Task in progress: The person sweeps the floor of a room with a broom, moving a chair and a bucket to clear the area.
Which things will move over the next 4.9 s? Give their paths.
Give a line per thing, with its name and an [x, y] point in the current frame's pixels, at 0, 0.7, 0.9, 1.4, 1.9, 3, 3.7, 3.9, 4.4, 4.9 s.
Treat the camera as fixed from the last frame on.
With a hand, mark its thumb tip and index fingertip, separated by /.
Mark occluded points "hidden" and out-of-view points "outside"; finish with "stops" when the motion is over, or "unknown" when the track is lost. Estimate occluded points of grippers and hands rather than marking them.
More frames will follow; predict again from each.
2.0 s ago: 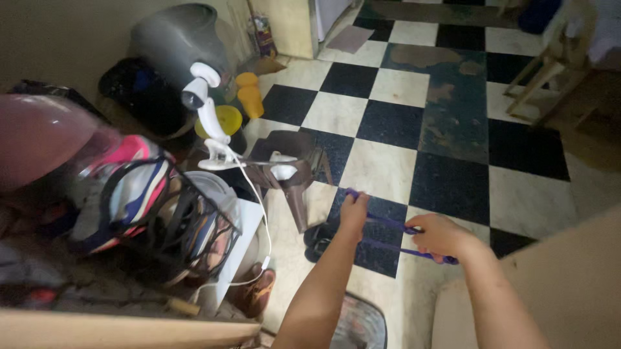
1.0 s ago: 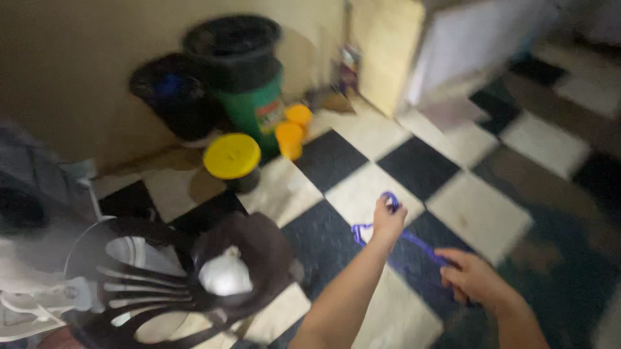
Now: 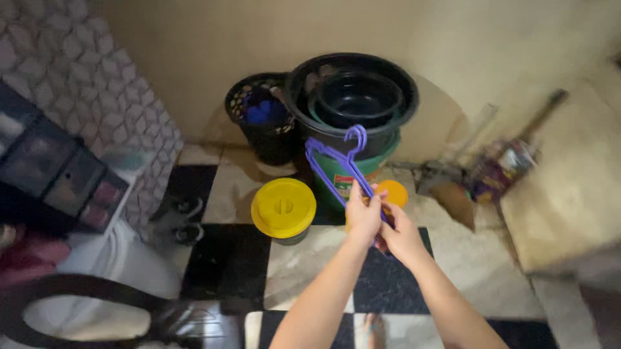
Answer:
bunch of purple plastic hangers: [350, 173] [304, 36] [339, 9] [364, 39] [384, 72] hidden hidden hidden hidden hidden
left hand: [377, 199]/[367, 181] [321, 85]/[312, 72] [313, 83]/[311, 77] [334, 85]/[327, 81] [356, 85]/[352, 74] [298, 242]/[280, 246] outside outside outside outside
right hand: [380, 225]/[379, 213] [335, 74]/[330, 62] [372, 19]/[364, 16] [387, 43]/[377, 44] [390, 82]/[390, 73] [288, 245]/[281, 250] outside outside outside outside

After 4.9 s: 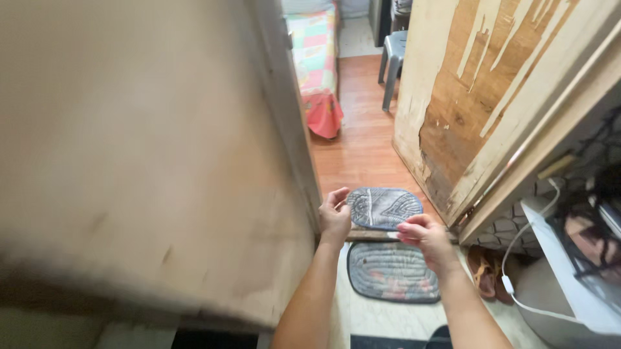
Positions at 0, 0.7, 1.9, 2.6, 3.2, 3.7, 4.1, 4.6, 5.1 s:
left hand: [345, 206]/[346, 192] [389, 112]/[387, 116] [329, 94]/[330, 95] outside outside unknown
right hand: [405, 225]/[407, 222] [395, 112]/[392, 116] [349, 107]/[350, 111] outside outside unknown

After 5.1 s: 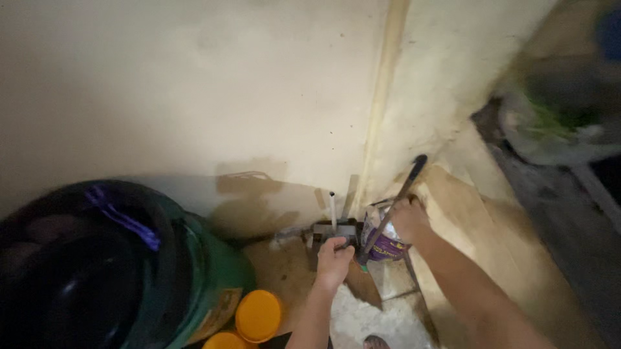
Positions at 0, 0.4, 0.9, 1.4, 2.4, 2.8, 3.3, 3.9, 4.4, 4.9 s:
soft grass broom with dark handle: [381, 226] [384, 227] [368, 248] outside outside outside hidden hidden hidden hidden
left hand: [351, 249]/[344, 243] [342, 263]/[334, 259] [321, 282]/[313, 280] outside unknown
right hand: [397, 221]/[394, 212] [404, 193]/[407, 192] [391, 239]/[392, 235] outside unknown

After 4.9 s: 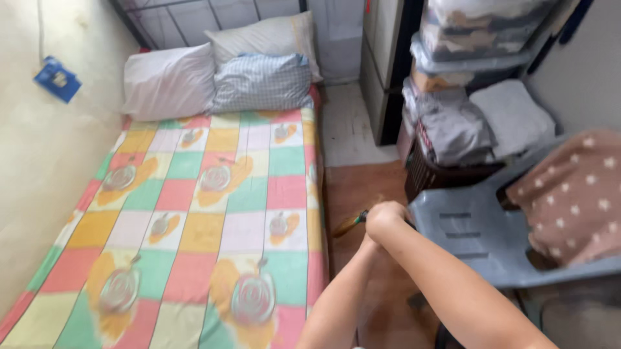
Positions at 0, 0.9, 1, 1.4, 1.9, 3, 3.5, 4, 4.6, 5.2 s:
soft grass broom with dark handle: [369, 217] [357, 97] [355, 90] [350, 60] [352, 71] [335, 88] [358, 105] [363, 83] [359, 118] [351, 102]
left hand: [399, 235]/[400, 221] [367, 116]/[368, 105] [361, 109]/[362, 99] [351, 65]/[357, 70] [349, 82]/[352, 88] [343, 82]/[344, 91] [377, 97]/[383, 105] [376, 100]/[376, 106] [374, 101]/[374, 109] [358, 99]/[361, 107]
right hand: [395, 235]/[398, 226] [366, 111]/[367, 113] [361, 106]/[361, 106] [354, 69]/[360, 70] [357, 81]/[359, 81] [346, 97]/[345, 96] [385, 104]/[379, 107] [375, 92]/[375, 92] [392, 108]/[387, 113] [369, 104]/[364, 110]

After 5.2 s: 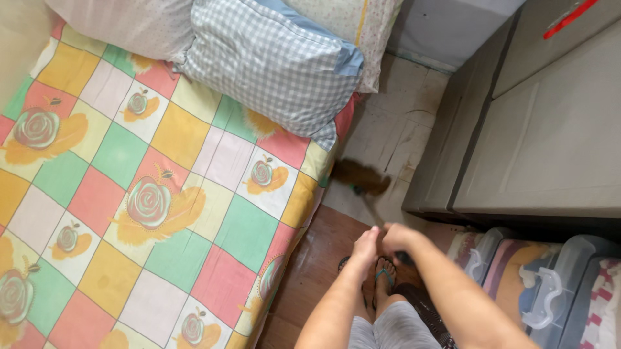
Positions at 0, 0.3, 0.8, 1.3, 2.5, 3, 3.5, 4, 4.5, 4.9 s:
soft grass broom with dark handle: [372, 208] [355, 231] [434, 110] [390, 198] [263, 348] [318, 343] [358, 222] [327, 299] [365, 204] [336, 278]
left hand: [377, 228]/[380, 227] [369, 240]/[369, 242] [398, 232]/[400, 233] [395, 240]/[393, 237] [274, 299]/[269, 303] [295, 287]/[293, 279] [337, 199]/[326, 209] [343, 239]/[335, 251] [374, 232]/[367, 233] [391, 243]/[385, 245]
right hand: [388, 251]/[382, 233] [414, 248]/[392, 228] [447, 159]/[444, 138] [412, 245]/[411, 223] [302, 291]/[284, 296] [305, 279]/[304, 288] [340, 202]/[338, 199] [344, 245]/[327, 263] [353, 171]/[347, 185] [348, 204]/[332, 221]

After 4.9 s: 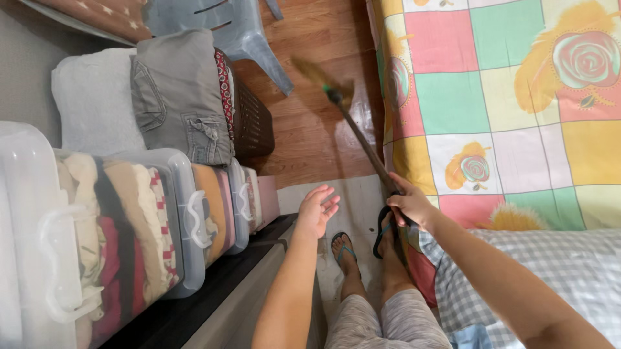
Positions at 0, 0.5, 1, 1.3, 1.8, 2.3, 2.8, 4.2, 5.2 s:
soft grass broom with dark handle: [355, 129] [367, 157] [354, 77] [358, 95] [374, 182] [343, 111] [310, 157] [383, 61] [356, 7]
left hand: [324, 191]/[326, 186] [330, 188]/[330, 183] [321, 199]/[320, 195] [302, 195]/[299, 192] [315, 196]/[314, 192] [315, 196]/[315, 191] [329, 167]/[339, 169] [423, 83]/[424, 86] [365, 26]/[371, 33]
right hand: [390, 204]/[390, 176] [432, 195]/[420, 175] [385, 128]/[378, 104] [416, 164]/[407, 161] [414, 183]/[416, 185] [369, 161]/[362, 140] [332, 164]/[333, 164] [424, 60]/[427, 61] [388, 22]/[387, 21]

